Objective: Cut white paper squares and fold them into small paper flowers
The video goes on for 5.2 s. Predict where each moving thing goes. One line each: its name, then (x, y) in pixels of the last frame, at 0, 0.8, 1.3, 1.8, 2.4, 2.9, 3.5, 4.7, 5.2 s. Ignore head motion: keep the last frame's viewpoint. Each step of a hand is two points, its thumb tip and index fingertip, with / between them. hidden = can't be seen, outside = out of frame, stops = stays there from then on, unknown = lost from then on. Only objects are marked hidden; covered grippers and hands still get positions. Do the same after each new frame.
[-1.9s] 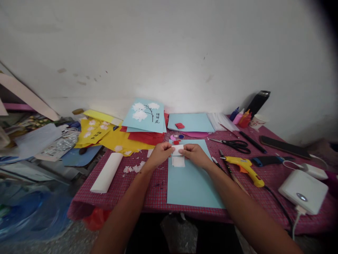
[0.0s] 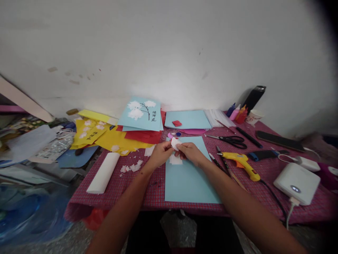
left hand: (175, 149)/(177, 150) (173, 148)/(176, 149) (172, 146)/(172, 149) (173, 148)/(172, 151) (171, 148)/(169, 151) (173, 147)/(171, 150) (172, 149)/(171, 149) stops
right hand: (177, 145)/(176, 152) (177, 146)/(175, 152) (177, 153)/(176, 145) (179, 145)/(178, 149) (181, 143)/(181, 147) (174, 153)/(176, 149) (179, 145)/(180, 148) (179, 142)/(180, 142) (178, 146)/(180, 145)

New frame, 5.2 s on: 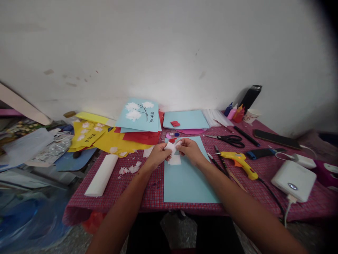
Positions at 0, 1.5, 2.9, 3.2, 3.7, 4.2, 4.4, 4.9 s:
left hand: (171, 152)/(172, 151) (170, 145)/(169, 148) stops
right hand: (176, 147)/(178, 146) (184, 139)/(184, 140) (172, 148)/(170, 145) (172, 145)/(173, 147) (171, 146)/(171, 146) (174, 143)/(172, 146) (175, 142)/(172, 144) (174, 143)/(173, 147)

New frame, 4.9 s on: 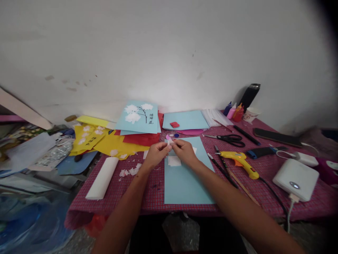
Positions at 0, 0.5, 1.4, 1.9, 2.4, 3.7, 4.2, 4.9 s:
small white paper square: (170, 143) (169, 144) (168, 144) (165, 144) (151, 138) hidden hidden hidden
thin white paper square: hidden hidden (174, 141) (178, 136) (169, 141) (165, 143) (169, 146) (167, 143)
left hand: (170, 146)/(171, 147) (167, 145)/(169, 148) (166, 146)/(167, 149) (165, 145)/(167, 149) (154, 137)/(155, 141) (167, 146)/(161, 152) (171, 150)/(166, 152) (163, 142)/(165, 146)
right hand: (173, 144)/(172, 149) (173, 142)/(171, 145) (176, 140)/(175, 144) (180, 137)/(179, 139) (172, 140)/(170, 144) (170, 143)/(171, 150) (170, 145)/(173, 148) (174, 143)/(177, 146)

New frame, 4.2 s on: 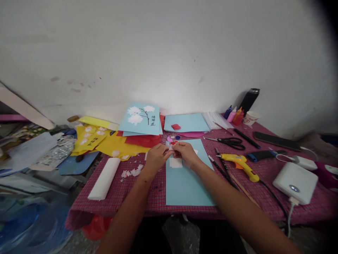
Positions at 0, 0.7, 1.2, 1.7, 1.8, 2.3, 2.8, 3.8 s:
thin white paper square: (171, 147) (169, 144) (175, 145) (171, 145) (165, 142) hidden hidden hidden
left hand: (173, 152)/(168, 153) (165, 144)/(167, 147) (158, 143)/(159, 148) (149, 147)/(149, 144) (146, 141)/(146, 137) (154, 142)/(156, 139) (164, 146)/(166, 143) (173, 156)/(174, 158)
right hand: (172, 147)/(175, 150) (176, 145)/(179, 147) (176, 145)/(179, 148) (172, 147)/(174, 150) (165, 147)/(167, 150) (177, 159)/(173, 154) (180, 163)/(178, 163) (178, 154)/(178, 159)

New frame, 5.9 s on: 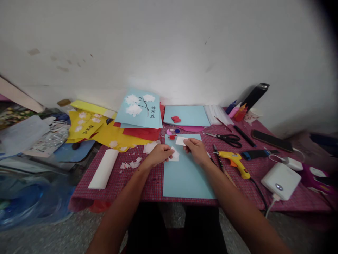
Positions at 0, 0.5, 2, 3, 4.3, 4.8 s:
small white paper square: (181, 141) hidden (182, 139) (182, 140) (179, 146) (176, 147)
left hand: (174, 151)/(172, 156) (168, 140)/(167, 147) (171, 143)/(168, 150) (159, 140)/(157, 147) (179, 153)/(178, 142) (172, 147)/(174, 138)
right hand: (185, 140)/(186, 147) (180, 153)/(184, 157) (185, 141)/(185, 145) (186, 139)/(185, 145) (184, 141)/(183, 148) (181, 145)/(181, 153)

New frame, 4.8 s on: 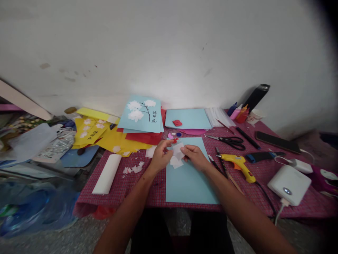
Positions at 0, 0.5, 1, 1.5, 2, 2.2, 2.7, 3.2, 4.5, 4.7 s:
small white paper square: (177, 151) (164, 147) (157, 150) (151, 152) stops
small white paper square: (176, 162) (176, 162) (176, 162) (176, 159) (176, 154) stops
left hand: (173, 151)/(175, 142) (163, 148)/(163, 139) (150, 151)/(152, 143) (174, 155)/(174, 150) (175, 153)/(173, 157) (176, 152)/(172, 157) (176, 153)/(173, 158) (176, 152)/(172, 157) (175, 152)/(177, 151) (175, 151)/(177, 150)
right hand: (182, 148)/(183, 156) (183, 150)/(183, 155) (181, 158)/(179, 158) (181, 157)/(181, 158) (180, 154)/(181, 154) stops

